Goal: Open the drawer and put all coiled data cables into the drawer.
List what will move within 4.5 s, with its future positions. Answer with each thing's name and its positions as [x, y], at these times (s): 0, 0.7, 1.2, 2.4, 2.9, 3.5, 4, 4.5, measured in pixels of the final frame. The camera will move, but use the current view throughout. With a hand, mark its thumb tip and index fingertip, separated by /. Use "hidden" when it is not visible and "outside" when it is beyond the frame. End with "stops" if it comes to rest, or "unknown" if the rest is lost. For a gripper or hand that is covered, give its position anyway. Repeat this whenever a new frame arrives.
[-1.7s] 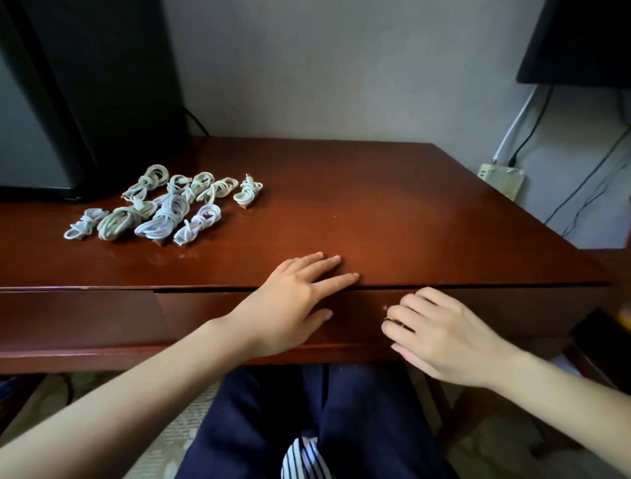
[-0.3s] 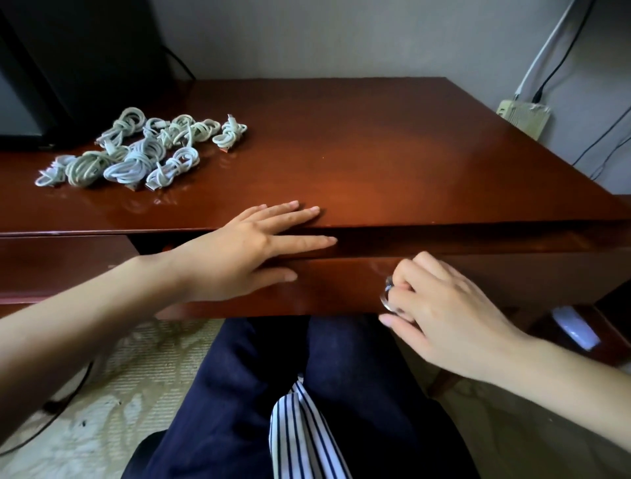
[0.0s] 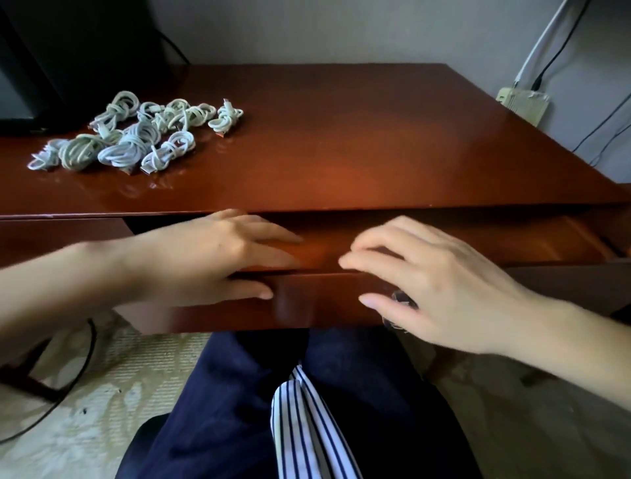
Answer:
wooden drawer with ring pull: [365, 281] [358, 301] [353, 315] stops
large coiled white cable: [130, 146] [130, 146] hidden [142, 195] [211, 287] [196, 301] [200, 306] [200, 306]
slim coiled white cable: [169, 151] [169, 151] [169, 151] hidden [266, 285] [250, 302] stops
small coiled white cable: [47, 155] [47, 155] [47, 155] [47, 155] [47, 155] [47, 155] [54, 160] [59, 164]

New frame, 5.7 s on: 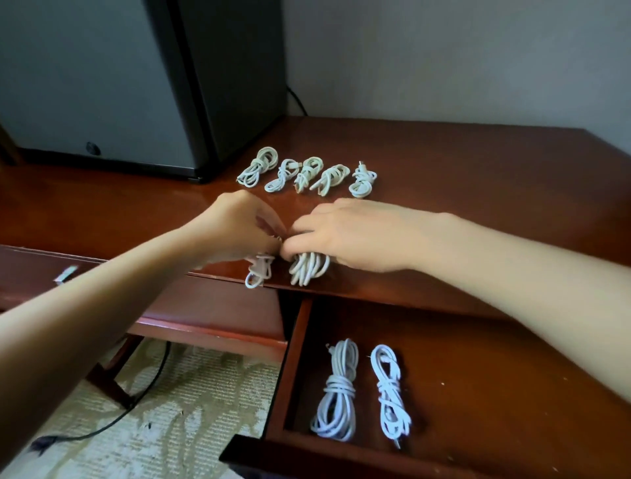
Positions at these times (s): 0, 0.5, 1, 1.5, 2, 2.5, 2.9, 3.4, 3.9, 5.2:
small coiled white cable: [259, 267] [439, 399] [413, 410] [420, 403] stops
thick coiled off-white cable: [310, 263] [394, 334] [490, 414] [477, 420] [473, 407] stops
coiled cream cable: [330, 179] [330, 179] [330, 179] [330, 179] [330, 179] [330, 179] [330, 179] [340, 183] [345, 180] [521, 401]
coiled white cable with orange plug: [363, 181] [363, 181] [363, 181] [363, 181] [363, 181] [363, 181] [363, 181] [381, 196] [392, 205] [588, 422]
left hand: [279, 245]/[288, 237] [451, 355]/[459, 354] [455, 380]/[443, 353] [440, 371]/[430, 370] [445, 359]/[434, 358] [364, 192]/[360, 198] [349, 160]/[350, 161] [359, 174]/[342, 160] [369, 180]/[344, 172] [585, 427]/[538, 371]

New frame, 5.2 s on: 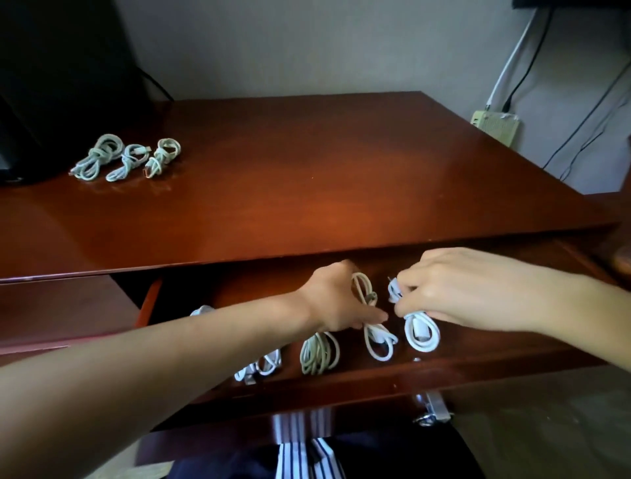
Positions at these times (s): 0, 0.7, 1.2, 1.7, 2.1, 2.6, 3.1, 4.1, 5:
coiled cream cable: [373, 318] [382, 332] [375, 321] stops
thin coiled white cable: [128, 162] [128, 162] [128, 162] [128, 162] [128, 162] [119, 177] [158, 197] [455, 315] [451, 315]
narrow coiled off-white cable: [163, 157] [163, 157] [163, 157] [163, 157] [163, 157] [158, 155] [219, 185] [513, 306] [494, 317]
left hand: [390, 318]/[365, 288] [395, 316]/[392, 270] [293, 235]/[289, 241] [133, 141]/[150, 134] [140, 143]/[140, 127] [145, 155]/[154, 149] [185, 167]/[198, 163] [452, 270]/[460, 276] [439, 276]/[427, 288]
right hand: [410, 309]/[407, 312] [406, 296]/[393, 298] [309, 241]/[308, 247] [209, 181]/[207, 187] [191, 157]/[136, 136] [147, 172]/[159, 176] [225, 187]/[202, 186] [531, 299]/[540, 295] [446, 279]/[444, 279]

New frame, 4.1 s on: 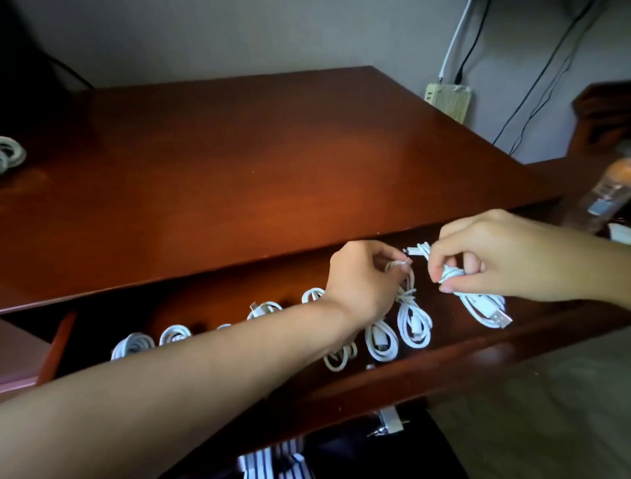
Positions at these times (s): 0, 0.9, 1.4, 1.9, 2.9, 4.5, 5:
wooden drawer with ring pull: [340, 370] [340, 370] [340, 370] [340, 370] [340, 370] [340, 370] [329, 336]
narrow coiled off-white cable: [468, 289] [450, 304] [446, 295] [446, 295] [446, 295] [446, 295] hidden
knotted coiled pale grey cable: [9, 154] [9, 154] [9, 154] outside [129, 133] [510, 292] hidden
left hand: [405, 260]/[412, 267] [388, 273]/[379, 285] [166, 193]/[165, 206] outside [109, 145]/[85, 105] unknown
right hand: [483, 284]/[490, 281] [395, 276]/[394, 275] [172, 167]/[179, 179] [29, 161]/[36, 176] [72, 111]/[79, 113] unknown

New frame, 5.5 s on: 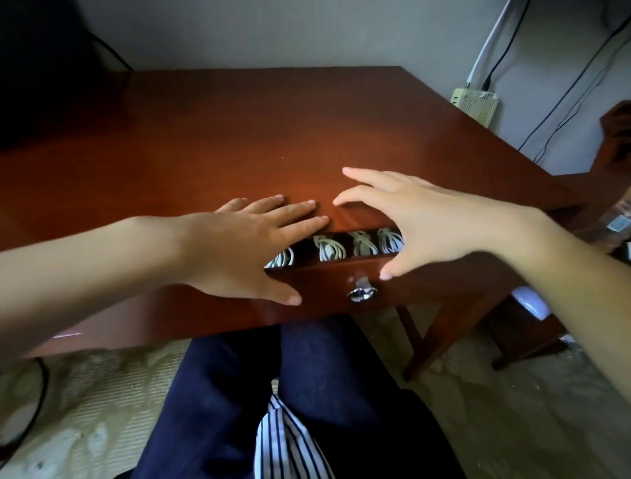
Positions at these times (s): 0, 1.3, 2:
wooden drawer with ring pull: [330, 281] [320, 265] [320, 265]
left hand: [306, 301]/[332, 211] [268, 252]/[287, 201] [255, 208]/[280, 184]
right hand: [381, 277]/[339, 190] [342, 242]/[332, 192] [310, 236]/[298, 191]

